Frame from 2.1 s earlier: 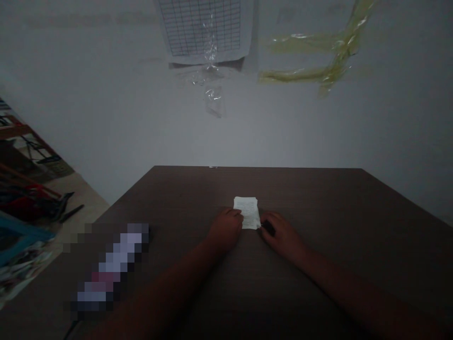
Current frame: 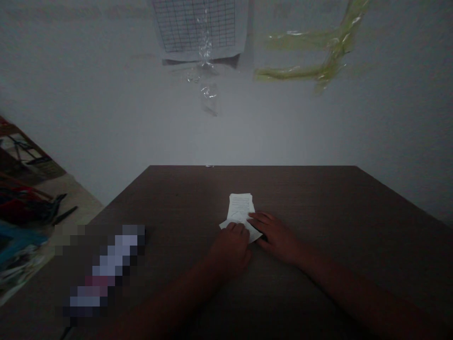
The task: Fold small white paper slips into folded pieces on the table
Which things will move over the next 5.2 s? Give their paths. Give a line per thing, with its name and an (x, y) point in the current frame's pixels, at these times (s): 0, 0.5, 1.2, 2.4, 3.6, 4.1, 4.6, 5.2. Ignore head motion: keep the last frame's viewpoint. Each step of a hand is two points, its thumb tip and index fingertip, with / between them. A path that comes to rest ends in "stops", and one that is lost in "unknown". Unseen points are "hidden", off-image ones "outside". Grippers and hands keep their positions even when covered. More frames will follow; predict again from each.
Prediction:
small white printed paper slip: (241, 228) (245, 241) (254, 259) (257, 238) (260, 232) (259, 236) stops
left hand: (244, 248)/(248, 241) (245, 266)/(249, 256) (245, 249)/(252, 244) (233, 240)/(243, 232) (241, 256)/(252, 246) (243, 262)/(256, 252) (241, 252)/(253, 243) (239, 245)/(247, 244)
right hand: (257, 238)/(243, 223) (255, 232)/(242, 223) (259, 236)/(249, 223) (263, 249)/(255, 224) (270, 224)/(266, 220) (272, 238)/(262, 233) (266, 245)/(253, 235) (263, 247)/(254, 236)

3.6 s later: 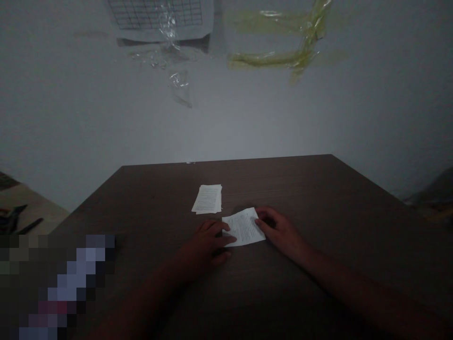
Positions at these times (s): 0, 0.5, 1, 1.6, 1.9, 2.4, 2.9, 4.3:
left hand: (226, 254)/(236, 243) (228, 260)/(240, 248) (225, 251)/(238, 240) (223, 243)/(231, 242) (223, 245)/(233, 241) (223, 244)/(234, 240) (220, 244)/(234, 241) (216, 250)/(235, 241)
right hand: (253, 219)/(250, 215) (255, 233)/(244, 229) (250, 240)/(236, 232) (247, 243)/(237, 233) (246, 247)/(237, 235) (249, 240)/(237, 235) (245, 244)/(237, 239) (246, 248)/(235, 243)

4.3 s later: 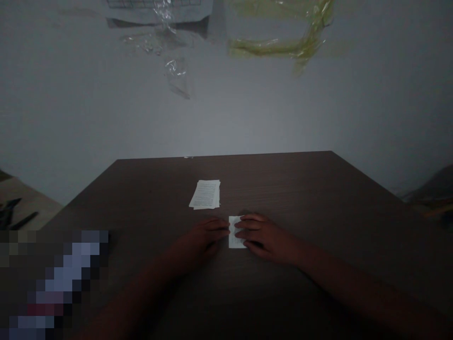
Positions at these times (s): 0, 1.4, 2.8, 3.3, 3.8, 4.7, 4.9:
left hand: (213, 246)/(232, 236) (213, 247)/(231, 232) (225, 243)/(231, 240) (222, 240)/(231, 240) (224, 241)/(231, 241) (225, 247)/(233, 238) (226, 248)/(234, 239)
right hand: (243, 244)/(233, 239) (244, 244)/(232, 239) (244, 246)/(234, 242) (243, 245)/(236, 243) (241, 244)/(236, 243) (246, 240)/(238, 239) (249, 235)/(241, 234)

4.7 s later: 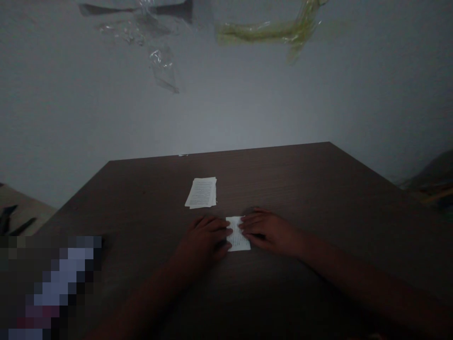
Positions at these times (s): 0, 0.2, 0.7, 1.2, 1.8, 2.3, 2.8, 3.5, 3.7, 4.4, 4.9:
left hand: (224, 245)/(232, 236) (226, 245)/(233, 236) (230, 242)/(234, 236) (229, 241)/(234, 235) (228, 241)/(234, 235) (221, 241)/(233, 235) (219, 242)/(233, 235) (225, 242)/(232, 235) (228, 243)/(232, 233) (232, 244)/(234, 231) (214, 245)/(233, 243)
right hand: (245, 237)/(237, 236) (248, 232)/(240, 231) (246, 222)/(242, 222) (245, 224)/(242, 221) (248, 234)/(241, 221) (246, 232)/(240, 222) (248, 242)/(241, 222) (245, 238)/(240, 223) (244, 242)/(239, 224) (247, 217)/(249, 212) (251, 215)/(248, 217)

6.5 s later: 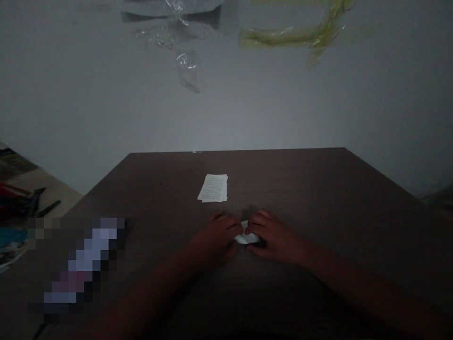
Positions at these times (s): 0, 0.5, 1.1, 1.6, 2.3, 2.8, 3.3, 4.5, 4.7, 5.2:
small white printed paper slip: (245, 234) (242, 230) (244, 238) (240, 235) (242, 231) (241, 234) (244, 231) (241, 225) (243, 226) (246, 228)
left hand: (228, 242)/(242, 238) (233, 240)/(244, 232) (237, 240)/(244, 241) (232, 234)/(237, 236) (231, 233)/(239, 236) (227, 235)/(236, 237) (233, 232)/(242, 232) (230, 228)/(236, 235) (232, 227)/(236, 233) (237, 230)/(242, 238)
right hand: (247, 246)/(243, 237) (247, 235)/(246, 235) (245, 239)/(244, 243) (248, 237)/(242, 238) (246, 234)/(243, 236) (246, 236)/(242, 237) (249, 232)/(246, 234) (265, 217)/(262, 218) (260, 217)/(257, 220) (251, 229)/(247, 233)

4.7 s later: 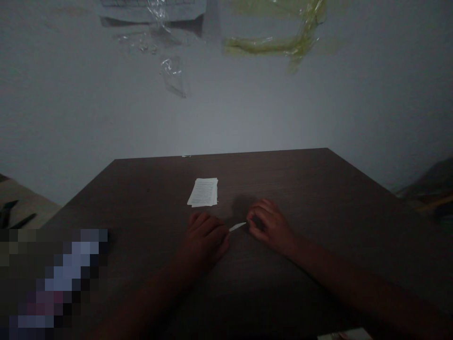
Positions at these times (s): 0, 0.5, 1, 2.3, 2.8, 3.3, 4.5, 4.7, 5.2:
left hand: (224, 229)/(228, 236) (229, 233)/(234, 240) (231, 234)/(237, 243) (226, 231)/(231, 239) (230, 232)/(234, 241) (218, 222)/(224, 227) (218, 233)/(223, 236) (206, 225)/(208, 229) (226, 229)/(231, 234)
right hand: (251, 218)/(249, 221) (243, 230)/(239, 234) (245, 231)/(240, 237) (241, 230)/(241, 236) (245, 229)/(243, 237) (255, 211)/(252, 216) (239, 232)/(234, 236) (246, 222)/(242, 227) (242, 228)/(236, 227)

